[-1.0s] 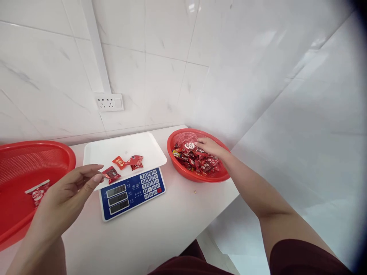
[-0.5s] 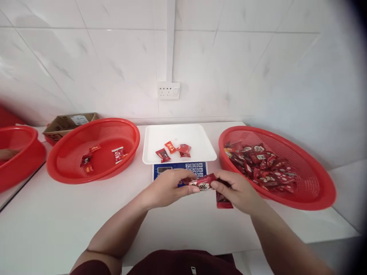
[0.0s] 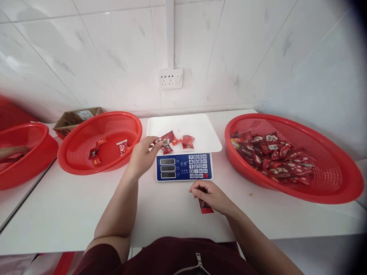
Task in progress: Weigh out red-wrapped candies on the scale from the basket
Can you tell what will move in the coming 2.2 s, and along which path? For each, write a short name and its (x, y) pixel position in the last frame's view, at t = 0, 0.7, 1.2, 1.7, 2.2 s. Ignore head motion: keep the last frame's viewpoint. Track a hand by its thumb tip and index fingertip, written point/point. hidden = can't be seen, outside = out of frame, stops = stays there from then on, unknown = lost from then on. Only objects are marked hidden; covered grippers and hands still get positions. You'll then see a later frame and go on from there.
dark red candy with white characters: (166, 140) (172, 147) (176, 147) stops
left hand: (164, 142)/(165, 144) (173, 145)/(170, 147) (174, 151)/(175, 151) (172, 154)/(174, 145) (162, 153)/(175, 154)

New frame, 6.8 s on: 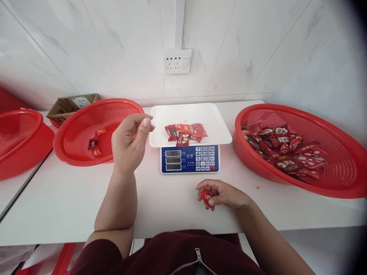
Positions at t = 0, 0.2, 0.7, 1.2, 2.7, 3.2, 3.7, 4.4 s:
small red candy with white print: (206, 197) (206, 198) (207, 154) (194, 142) (189, 135) stops
left hand: (148, 120)/(152, 120) (154, 121)/(156, 121) (157, 123)/(158, 122) (160, 125)/(161, 124) (161, 130)/(162, 125) (164, 129)/(164, 125) (165, 129)/(167, 127) (163, 130)/(167, 127)
right hand: (208, 202)/(198, 190) (207, 202)/(196, 192) (204, 155)/(199, 148) (198, 142)/(199, 127) (206, 156)/(200, 155) (182, 195)/(189, 203) (182, 196)/(181, 199) (182, 195)/(181, 199)

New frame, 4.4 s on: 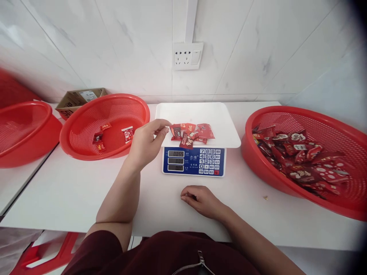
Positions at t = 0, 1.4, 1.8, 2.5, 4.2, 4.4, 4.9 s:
red candy with dark label: (176, 132) (182, 132) (183, 133) hidden (113, 122) stops
orange-red candy with gold lettering: (184, 127) (184, 127) (184, 127) (184, 127) (184, 127) (184, 127) (164, 119)
red plastic basket: (105, 127) (105, 127) (105, 127) (105, 127) (50, 151) (77, 145) (98, 135)
left hand: (166, 129)/(171, 127) (186, 138)/(184, 119) (191, 140)/(185, 119) (191, 140)/(187, 117) (106, 128)/(104, 139) (135, 134)/(126, 141) (194, 143)/(187, 123)
right hand: (182, 197)/(181, 201) (186, 201)/(180, 201) stops

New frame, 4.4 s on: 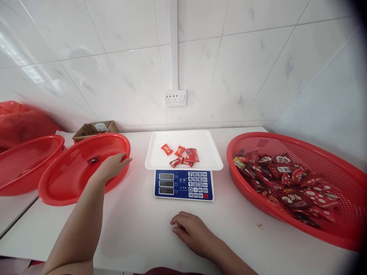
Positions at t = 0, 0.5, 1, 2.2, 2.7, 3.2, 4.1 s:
orange-red candy with gold lettering: (167, 149) (153, 145) (140, 141) (106, 167) stops
large red candy packet: (192, 155) (192, 155) (192, 155) (141, 137) (129, 154) (116, 171) (116, 171)
red plastic basket: (84, 168) (101, 159) stops
yellow and blue candy: (239, 163) (239, 163) (239, 163) (239, 163) (239, 163) (239, 163) (247, 157)
left hand: (131, 159)/(124, 164) (180, 167)/(176, 149) (141, 142)/(143, 141) (145, 137)/(146, 133) unknown
right hand: (176, 229)/(170, 226) (175, 229)/(170, 226) (176, 231)/(169, 227) (175, 229)/(170, 226) (181, 225)/(177, 218) (261, 184)/(255, 168) (246, 151)/(244, 151)

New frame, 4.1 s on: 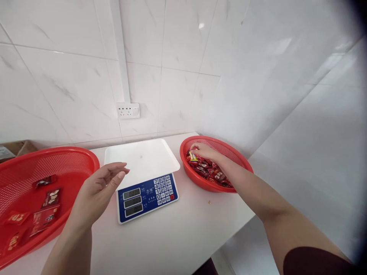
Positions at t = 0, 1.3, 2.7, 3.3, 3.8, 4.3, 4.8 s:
yellow and blue candy: (193, 157) (144, 169) (134, 167) stops
red candy with white label: hidden (159, 171) (162, 165) (152, 165) stops
left hand: (124, 172)/(124, 166) (134, 174)/(132, 167) (133, 174)/(134, 165) (134, 177)/(132, 167) stops
right hand: (192, 152)/(191, 153) (153, 168)/(147, 169) (162, 154)/(158, 155) (156, 164)/(155, 150) (215, 183)/(208, 185) (213, 178)/(203, 167) (214, 178)/(204, 166)

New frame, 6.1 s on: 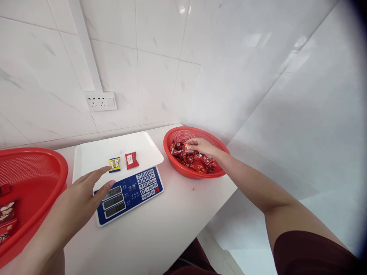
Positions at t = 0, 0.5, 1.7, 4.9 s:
long dark red candy: hidden (183, 145) (122, 172) (116, 174)
orange-red candy with gold lettering: (188, 147) (182, 139) (130, 156) (123, 165)
red candy with dark label: hidden hidden (147, 170) (124, 148)
right hand: (188, 147)/(185, 144) (180, 144)/(178, 138) (126, 164)/(121, 152) (198, 158)/(195, 154)

